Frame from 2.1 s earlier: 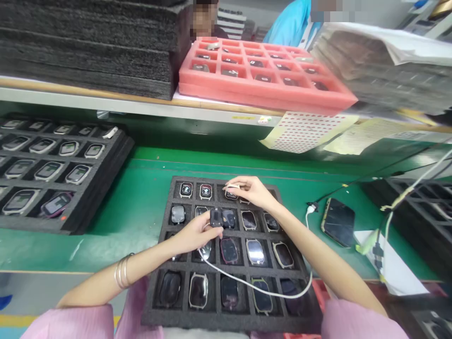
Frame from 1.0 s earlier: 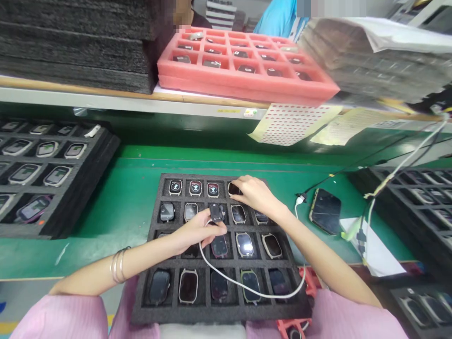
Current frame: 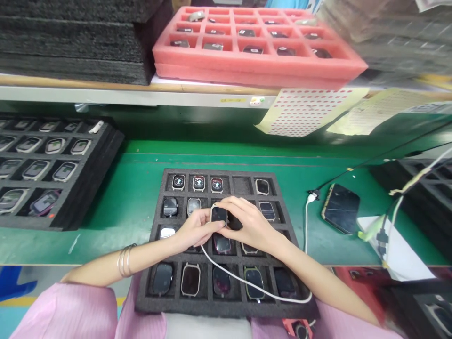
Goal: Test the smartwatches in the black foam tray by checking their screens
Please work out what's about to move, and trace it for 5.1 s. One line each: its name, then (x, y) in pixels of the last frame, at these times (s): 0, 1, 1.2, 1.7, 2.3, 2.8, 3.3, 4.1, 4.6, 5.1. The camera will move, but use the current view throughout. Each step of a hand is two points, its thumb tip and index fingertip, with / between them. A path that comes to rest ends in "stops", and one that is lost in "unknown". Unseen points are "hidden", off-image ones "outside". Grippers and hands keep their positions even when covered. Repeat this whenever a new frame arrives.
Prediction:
black charging dock with white cable: (217, 217) (220, 213) (221, 213) (238, 221) hidden hidden hidden (234, 224) (232, 230) hidden
silver smartwatch: (219, 216) (232, 199) (244, 185) stops
silver smartwatch: (262, 186) (262, 186) (264, 188) (267, 190) (236, 217) (231, 221) (231, 224) (265, 192) (261, 188) (261, 188)
gold-toned smartwatch: (267, 211) (267, 211) (267, 211) (267, 211) (267, 211) (267, 211) (267, 211) (267, 211) (269, 218) (240, 239)
left hand: (227, 222)/(221, 226) (232, 226)/(232, 218) (234, 225)/(232, 218) (246, 235)/(244, 232) (245, 227)/(237, 226) (239, 229)/(230, 231) (242, 230)/(235, 230) (243, 235)/(242, 228) (242, 241)/(239, 237) (243, 246)/(235, 245)
right hand: (220, 223)/(215, 207) (231, 208)/(227, 189) (245, 191)/(243, 176) (263, 197)/(263, 186) (236, 226)/(230, 209) (232, 229)/(226, 211) (233, 233)/(228, 210) (271, 199)/(267, 186) (267, 228)/(269, 217) (242, 251)/(241, 229)

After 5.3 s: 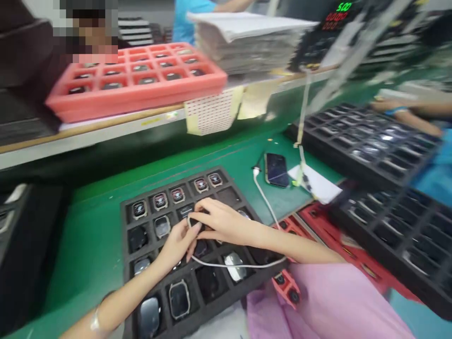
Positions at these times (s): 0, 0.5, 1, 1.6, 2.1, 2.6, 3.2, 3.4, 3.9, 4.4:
gold-toned smartwatch: (194, 222) (191, 220) (193, 223) (201, 217) hidden hidden (218, 195) stops
silver smartwatch: (205, 205) (205, 205) (205, 205) (204, 205) (204, 204) (202, 210) (191, 226) (187, 225) (186, 225) (186, 228)
left hand: (201, 223)/(202, 229) (197, 222)/(197, 227) (200, 224)/(200, 227) (205, 232)/(206, 223) (203, 236)/(204, 232) (200, 232)/(203, 224) (202, 237)/(203, 227) (196, 227)/(199, 226) (192, 227)/(193, 234) (194, 230)/(197, 236)
right hand: (197, 236)/(191, 218) (192, 230)/(184, 212) (194, 235)/(187, 214) (203, 225)/(194, 207) (214, 208)/(204, 201) (201, 221)/(193, 202) (197, 230)/(183, 219) (192, 230)/(179, 218) (192, 231)/(180, 219) (192, 235)/(179, 220)

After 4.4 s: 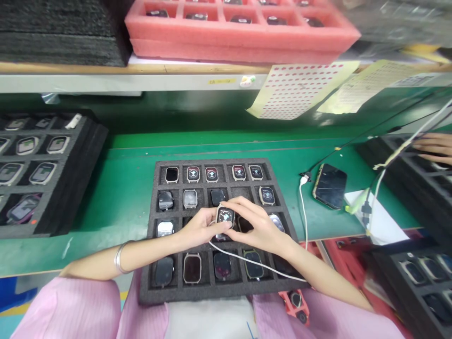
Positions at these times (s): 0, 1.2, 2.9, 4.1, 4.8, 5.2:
black charging dock with white cable: hidden (203, 210) hidden hidden (197, 216) (180, 221)
silver smartwatch: (225, 217) (246, 196) (242, 194) stops
dark smartwatch with yellow tag: (218, 196) (218, 196) (204, 210) (204, 219) (208, 211) (213, 199)
left hand: (234, 222)/(231, 227) (214, 221)/(213, 224) (211, 215)/(210, 214) (210, 224)/(209, 222) (209, 228)/(207, 221) (186, 228)/(191, 221)
right hand: (227, 225)/(220, 205) (245, 202)/(241, 186) (208, 218)/(197, 204) (206, 228)/(200, 211) (209, 219)/(203, 201) (208, 207)/(199, 193)

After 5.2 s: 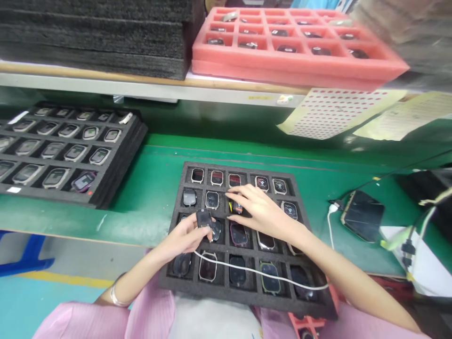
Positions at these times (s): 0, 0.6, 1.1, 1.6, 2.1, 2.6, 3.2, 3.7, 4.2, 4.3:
silver smartwatch: (212, 200) (212, 207) (201, 219) (199, 223) (201, 224) (203, 225) (205, 226) (207, 223) (202, 225) (202, 224)
left hand: (211, 227)/(213, 222) (212, 230)/(212, 218) (210, 224)/(211, 218) (206, 223)/(207, 229) (207, 224)/(207, 231) (208, 226)/(213, 221) (210, 229)/(215, 222) (213, 233)/(215, 221) (209, 229)/(209, 228) (210, 229)/(210, 227)
right hand: (230, 212)/(224, 197) (213, 215)/(206, 199) (207, 225)/(199, 215) (225, 209)/(220, 204) (231, 202)/(224, 200) (203, 235)/(197, 210) (205, 236)/(198, 217) (211, 232)/(199, 214) (203, 232)/(196, 215) (203, 231)/(196, 215)

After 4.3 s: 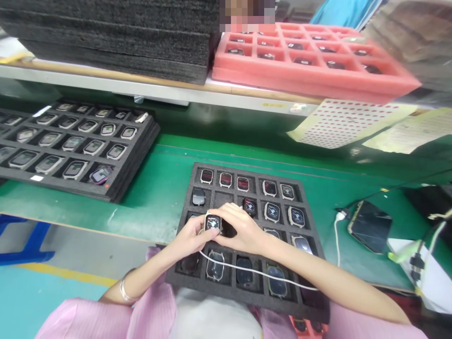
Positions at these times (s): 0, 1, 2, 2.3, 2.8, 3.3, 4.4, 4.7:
black charging dock with white cable: hidden (213, 224) (227, 256) (231, 265) (216, 243) (199, 216) hidden hidden
silver smartwatch: (213, 224) (227, 205) (228, 202) (219, 195) (226, 198) hidden (226, 199) (226, 199)
black smartwatch: (198, 198) (198, 198) (198, 198) (198, 198) (198, 198) (198, 191) (205, 225) (206, 224)
left hand: (222, 229)/(220, 228) (222, 232)/(221, 226) (226, 285)/(228, 255) (223, 281)/(231, 257) (236, 295)/(231, 249) (209, 226)/(203, 220) (215, 228)/(214, 227) (215, 231)/(216, 225)
right hand: (214, 231)/(207, 214) (224, 213)/(221, 193) (225, 209)/(226, 204) (219, 194)/(220, 195) (236, 201)/(224, 198) (202, 194)/(196, 187) (213, 232)/(201, 220) (215, 232)/(202, 219)

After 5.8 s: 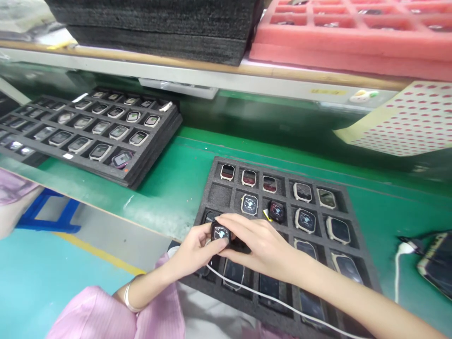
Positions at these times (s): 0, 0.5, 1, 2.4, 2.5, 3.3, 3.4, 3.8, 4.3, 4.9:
black smartwatch: (220, 234) (219, 232) (219, 195) (223, 182) stops
black smartwatch: (210, 217) (210, 217) (210, 217) (210, 243) (213, 240) (227, 229) (228, 232) (224, 235) stops
left hand: (227, 239)/(227, 239) (227, 238)/(229, 237) (237, 288)/(234, 272) (225, 248)/(226, 247) (225, 243)/(223, 249) (236, 238)/(233, 241) (238, 243)/(234, 240) (235, 241)/(234, 242) (232, 241)/(233, 240) (233, 240)/(230, 244)
right hand: (224, 247)/(216, 221) (224, 242)/(214, 218) (221, 202)/(218, 185) (220, 252)/(211, 235) (222, 259)/(216, 229) (240, 256)/(236, 217) (232, 248)/(225, 217) (226, 248)/(217, 228) (224, 247)/(218, 214) (222, 253)/(218, 223)

